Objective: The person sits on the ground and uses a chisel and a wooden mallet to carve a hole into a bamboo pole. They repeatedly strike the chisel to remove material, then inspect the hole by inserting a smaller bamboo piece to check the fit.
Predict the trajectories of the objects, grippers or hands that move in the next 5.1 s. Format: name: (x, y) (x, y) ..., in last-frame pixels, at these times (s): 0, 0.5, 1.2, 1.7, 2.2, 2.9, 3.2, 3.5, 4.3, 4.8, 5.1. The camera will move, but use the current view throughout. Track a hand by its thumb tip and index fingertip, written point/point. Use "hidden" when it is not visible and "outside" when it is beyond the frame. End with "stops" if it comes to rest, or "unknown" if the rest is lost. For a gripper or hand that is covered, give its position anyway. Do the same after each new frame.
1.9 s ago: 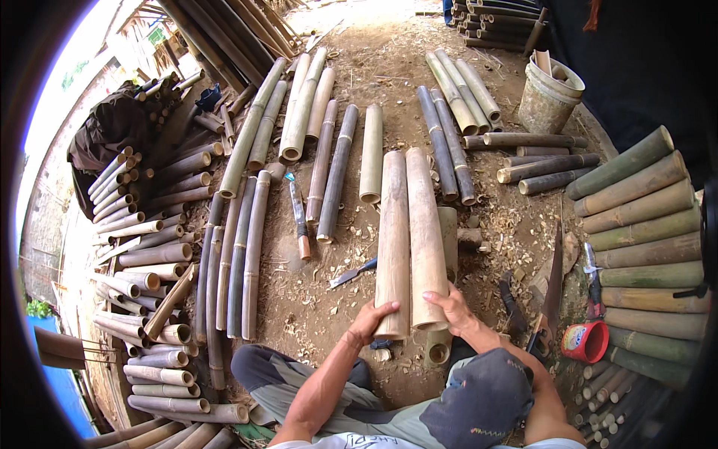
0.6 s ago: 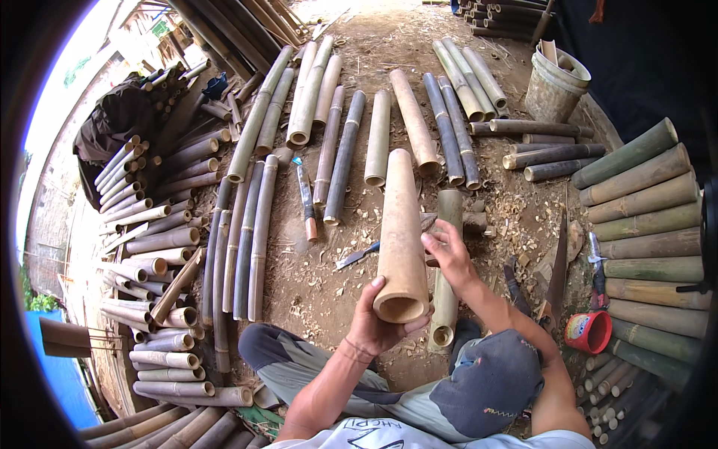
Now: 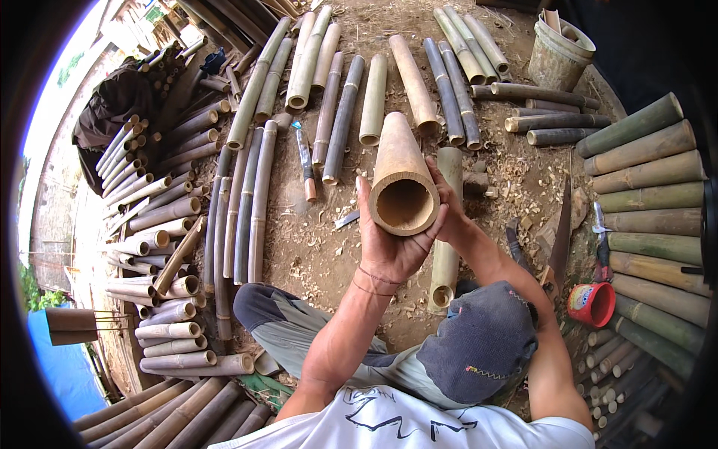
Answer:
thick tan bamboo tube: (402, 171) (415, 192) (404, 205) (406, 183) (444, 175) (482, 187) (491, 195) (487, 212) (468, 168) (447, 156) (443, 227)
greenish bamboo tube with two carved holes: (448, 241) (448, 241) (448, 241) (448, 241) (448, 241) (448, 241) (440, 221) (385, 186) (354, 181) stops
left hand: (356, 180)/(418, 167) (383, 240)/(431, 245) (368, 250)/(428, 242) (366, 190)/(431, 173) (402, 277)/(438, 269) (438, 247)/(416, 233) (452, 258)/(426, 242) (398, 221)/(375, 207) (479, 237)/(477, 135) (450, 243)/(433, 185) (449, 271)/(440, 253)
right hand: (427, 162)/(401, 166) (439, 166)/(407, 178) (420, 186)/(400, 196) (432, 171)/(430, 191) (459, 166)/(434, 161) (472, 231)/(472, 205) (479, 237)/(483, 214) (478, 235)/(485, 219) (430, 239)/(440, 192) (436, 230)/(441, 192) (443, 233)/(442, 229)

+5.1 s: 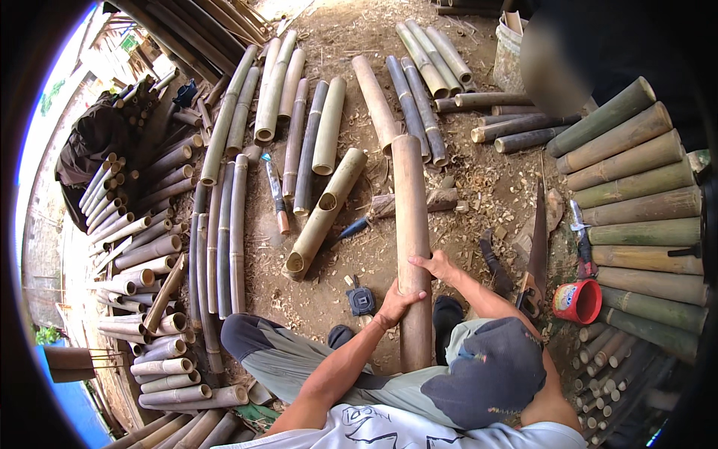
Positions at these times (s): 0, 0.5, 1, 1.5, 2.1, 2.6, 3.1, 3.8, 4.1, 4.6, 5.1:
thick tan bamboo tube: (413, 249) (406, 252) (408, 246) (402, 227) (413, 248) stops
greenish bamboo tube with two carved holes: (325, 210) (325, 210) (325, 210) (325, 210) (325, 210) (325, 210) (325, 210) (336, 237) (381, 253) (388, 260) (390, 275)
left hand: (422, 292)/(414, 274) (417, 296)/(402, 282) (377, 213)/(419, 219) (372, 209)/(418, 202) (421, 313)/(402, 298) (427, 306)/(405, 296) (352, 239)/(322, 223) (309, 238)/(336, 221) (362, 256)/(393, 248) (405, 299)/(376, 278) (399, 296)/(388, 280)
right hand: (412, 257)/(413, 251) (447, 219)/(438, 193) (424, 187)/(397, 196) (421, 174)/(395, 184) (425, 237)/(434, 219) (435, 216)/(438, 195) (406, 248)/(421, 238) (441, 259)/(451, 248) (481, 276)/(494, 259) (490, 280)/(499, 261) (501, 280)/(504, 273)

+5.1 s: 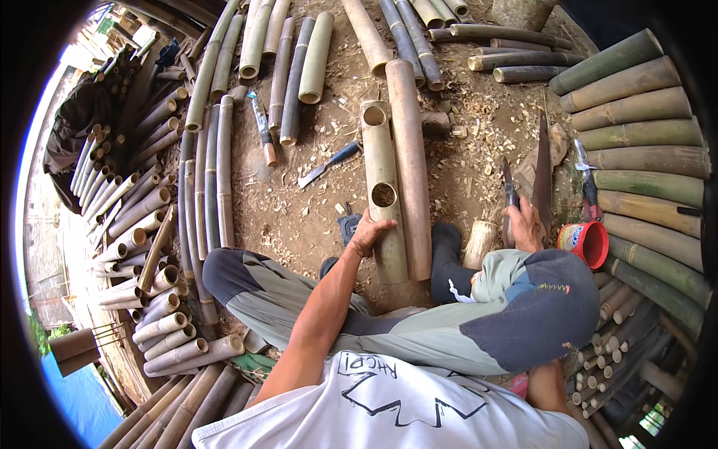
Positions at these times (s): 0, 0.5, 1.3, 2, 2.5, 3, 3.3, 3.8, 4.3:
thick tan bamboo tube: (412, 168) (412, 168) (407, 168) (392, 139) (415, 156) (407, 159) (402, 125) (415, 173) (398, 97)
greenish bamboo tube with two carved holes: (383, 191) (379, 193) (368, 182) stops
dark carving knife: (510, 191) (515, 206) (492, 220) (492, 207) (490, 203) (492, 191) stops
left hand: (395, 222)/(384, 205) (396, 221)/(365, 210) (435, 255)/(407, 239) (347, 145)/(404, 138) (409, 160)/(430, 175) (384, 166)/(420, 177) (359, 97)/(414, 103) (419, 226)/(433, 226) (389, 60)/(395, 54)
right hand: (507, 208)/(510, 201) (503, 220)/(505, 222) (484, 221)/(493, 218) (486, 216)/(491, 214) (486, 215)/(498, 206) (490, 212)/(500, 198) (487, 199)/(497, 184) (424, 157)/(411, 167) (411, 200)/(422, 147)

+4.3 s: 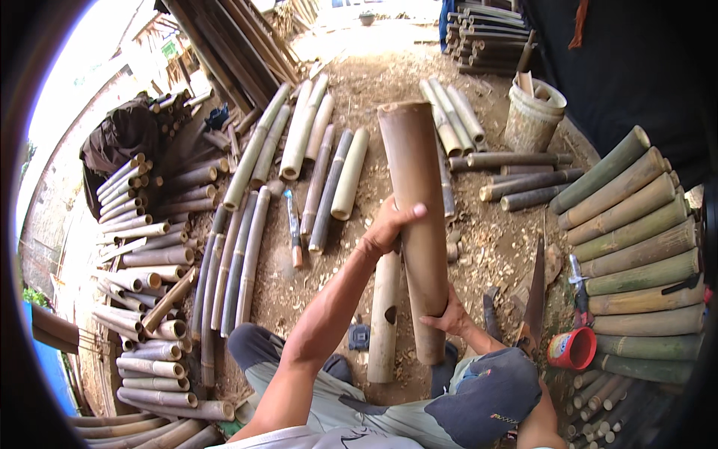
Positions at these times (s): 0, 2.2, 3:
thick tan bamboo tube: (421, 230) (472, 284) (459, 281)
left hand: (421, 212)/(425, 200) (451, 266)/(496, 269) (459, 348)/(438, 318)
right hand: (421, 320)/(436, 275) (496, 242)/(470, 246) (471, 256)/(460, 258)

